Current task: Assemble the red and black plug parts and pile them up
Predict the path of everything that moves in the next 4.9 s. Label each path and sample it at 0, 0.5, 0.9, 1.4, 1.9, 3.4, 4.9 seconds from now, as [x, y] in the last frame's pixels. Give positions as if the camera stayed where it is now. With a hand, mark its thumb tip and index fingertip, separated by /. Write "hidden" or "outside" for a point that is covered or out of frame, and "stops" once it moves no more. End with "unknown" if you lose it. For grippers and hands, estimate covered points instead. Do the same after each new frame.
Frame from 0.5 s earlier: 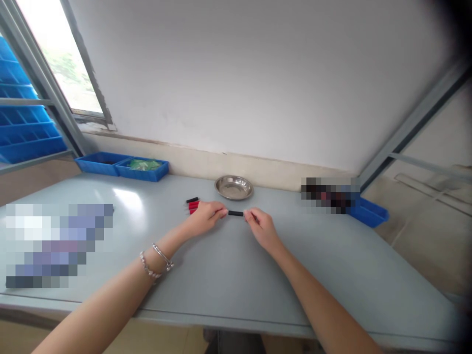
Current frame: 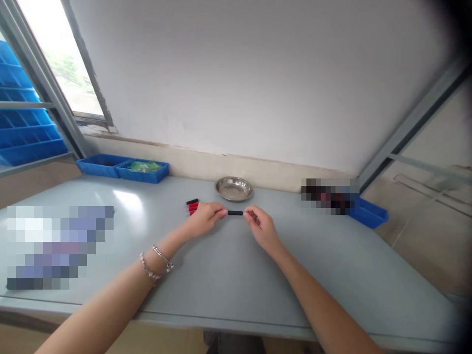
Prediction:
black plug: [235, 212] [234, 212] [235, 214] [235, 214] [236, 214] [233, 209] [189, 198]
left hand: [227, 212]/[222, 220] [226, 211]/[222, 222] [226, 211]/[222, 222] [227, 212]/[223, 223] [227, 213]/[223, 222] [225, 208]/[221, 217] [180, 199]/[181, 201]
right hand: [247, 214]/[244, 217] [247, 214]/[243, 215] [246, 214]/[245, 218] [246, 215]/[245, 219] [247, 213]/[246, 223] [246, 214]/[246, 220] [249, 223]/[248, 225]

